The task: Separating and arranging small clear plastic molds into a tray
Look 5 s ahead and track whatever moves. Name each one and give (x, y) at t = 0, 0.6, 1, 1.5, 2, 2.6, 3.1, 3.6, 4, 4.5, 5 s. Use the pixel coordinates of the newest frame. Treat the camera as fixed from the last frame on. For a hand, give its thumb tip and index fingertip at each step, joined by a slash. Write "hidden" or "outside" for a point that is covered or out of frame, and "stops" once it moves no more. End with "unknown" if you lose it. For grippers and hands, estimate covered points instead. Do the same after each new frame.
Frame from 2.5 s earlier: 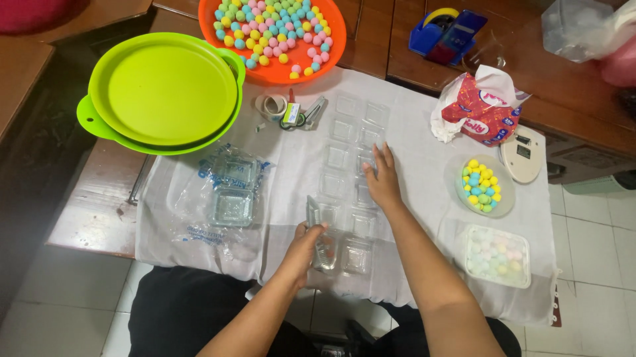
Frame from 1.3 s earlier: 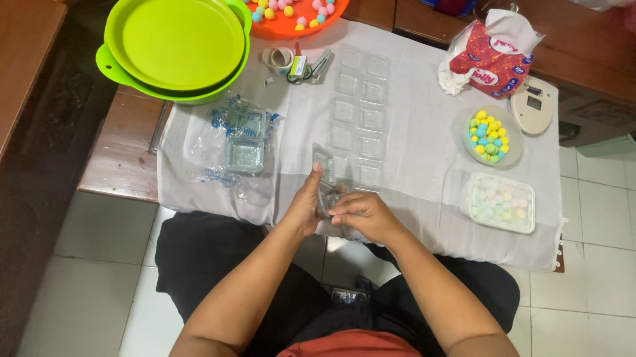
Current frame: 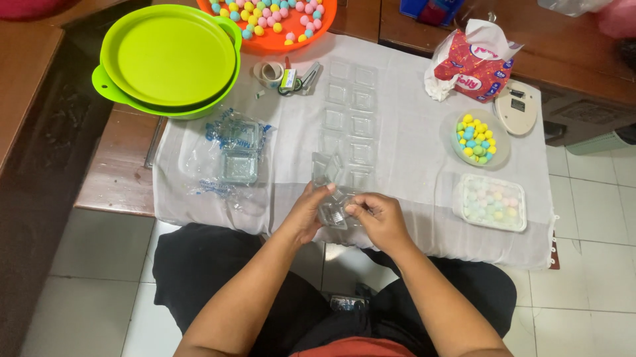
stack of clear plastic molds: (329, 190) (317, 186) (315, 186) (332, 194) (337, 198) (332, 193) (323, 190) (322, 190) (321, 192) (316, 189) (315, 188)
clear plastic mold: (339, 193) (394, 174) (388, 199) stops
clear plastic mold: hidden hidden hidden hidden hidden (346, 190) (404, 172) (397, 174) (387, 176) stops
clear plastic mold: hidden hidden hidden hidden hidden hidden hidden hidden (337, 193) (403, 144) (397, 144)
left hand: (333, 183)/(325, 176) (320, 180)/(312, 174) (319, 179)/(311, 173) (335, 193)/(328, 182) (341, 195)/(338, 183) (335, 189)/(327, 176) (328, 188)/(319, 174) (328, 186)/(319, 173) (325, 180)/(315, 173) (320, 178)/(308, 174) (320, 179)/(308, 173)
right hand: (345, 209)/(348, 212) (401, 186)/(405, 186) (385, 225)/(384, 223) (347, 227)/(346, 223) (347, 229)/(347, 228) (352, 212)/(354, 211) (395, 183)/(394, 185) (384, 192)/(385, 191) (345, 205)/(346, 206) (397, 156)/(398, 159) (382, 173)/(392, 155)

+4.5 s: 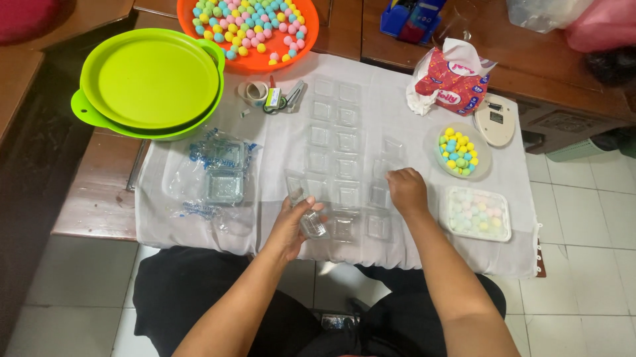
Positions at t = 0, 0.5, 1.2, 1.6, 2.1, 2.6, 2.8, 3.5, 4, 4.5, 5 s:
clear plastic mold: (392, 162) (386, 162) (377, 165) stops
clear plastic mold: hidden hidden hidden hidden hidden hidden (320, 207) (378, 139) (370, 140) stops
left hand: (310, 198)/(299, 192) (311, 199)/(298, 192) (305, 196)/(299, 194) (304, 193)/(302, 193) (303, 192)/(305, 193) (293, 190)/(298, 190) (303, 195)/(296, 189) (304, 197)/(294, 193) (295, 188)/(293, 190) stops
right hand: (387, 173)/(387, 175) (373, 190)/(381, 171) (360, 203)/(366, 178) (317, 244)/(318, 242) (318, 245)/(318, 245) (324, 226)/(318, 221) (330, 219)/(331, 218) (377, 151)/(378, 156) (356, 171)/(357, 164) (314, 238)/(314, 236) (314, 237)/(315, 239)

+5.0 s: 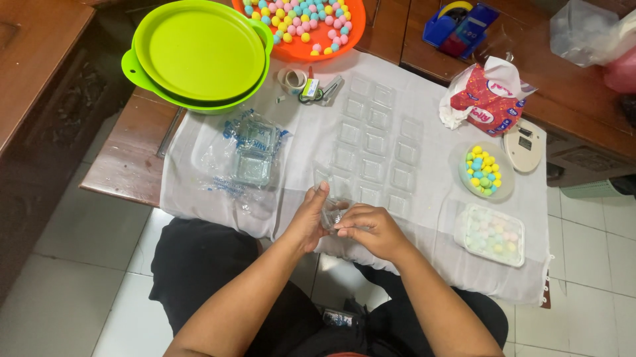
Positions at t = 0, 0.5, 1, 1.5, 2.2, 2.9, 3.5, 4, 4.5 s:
clear plastic mold: hidden hidden (351, 195) (418, 115) (409, 119) (403, 123) stops
right hand: (339, 232)/(340, 234) (346, 219)/(340, 210) (358, 209)/(361, 204) (418, 138)/(414, 133) (403, 141)/(401, 137) (397, 141)/(411, 123) (329, 233)/(330, 233) (330, 231)/(330, 233) (339, 221)/(334, 217)

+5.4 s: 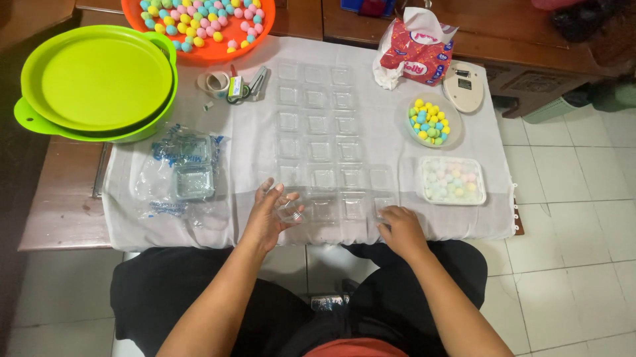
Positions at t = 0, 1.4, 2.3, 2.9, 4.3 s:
clear plastic mold: (384, 196) (383, 213) stops
clear plastic mold: hidden (380, 171) (375, 188) stops
plastic bag of clear molds: (191, 170) (191, 170) (191, 170) (182, 176) (177, 190)
left hand: (278, 185)/(270, 182) (256, 188)/(260, 185) (63, 221)/(74, 201) (92, 220)/(103, 208) (163, 218)/(136, 193)
right hand: (380, 224)/(378, 214) (375, 198)/(380, 188) (275, 231)/(270, 222) (193, 206)/(197, 201) (187, 194)/(194, 191)

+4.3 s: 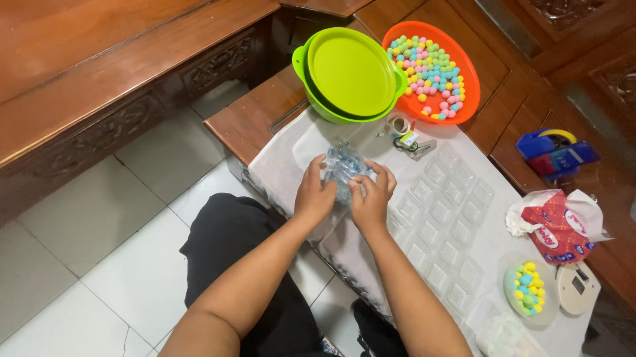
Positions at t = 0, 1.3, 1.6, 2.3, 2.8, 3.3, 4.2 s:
plastic bag of clear molds: (343, 174) (351, 158) (351, 160) (344, 164) stops
stack of clear plastic molds: hidden hidden hidden (346, 185) (394, 212) (385, 220) (387, 227)
left hand: (330, 185)/(325, 156) (347, 215)/(340, 201) (346, 213)/(338, 202) (330, 183)/(323, 190) (365, 195)/(374, 203) (387, 207)/(391, 225) (391, 212)/(389, 227)
right hand: (347, 181)/(351, 183) (321, 180)/(329, 180) (341, 169)/(346, 172) (327, 183)/(334, 187) (396, 223)/(394, 224) (389, 251)/(387, 245) (403, 250)/(410, 240)

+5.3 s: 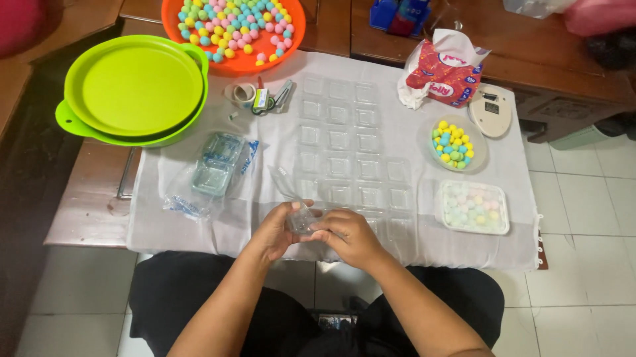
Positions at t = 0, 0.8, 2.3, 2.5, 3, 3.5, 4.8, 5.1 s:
clear plastic mold: (306, 214) (401, 159) (393, 166) stops
clear plastic mold: hidden hidden (400, 126) (395, 135) (394, 135) (389, 139) stops
clear plastic mold: hidden hidden hidden hidden hidden hidden (300, 212) (321, 148)
right hand: (314, 233)/(313, 232) (402, 175)/(400, 177) (402, 135)/(400, 137) (399, 152)/(395, 150) (392, 156)/(391, 150) (310, 231)/(306, 222) (305, 221)/(305, 219) (348, 174)/(347, 173)

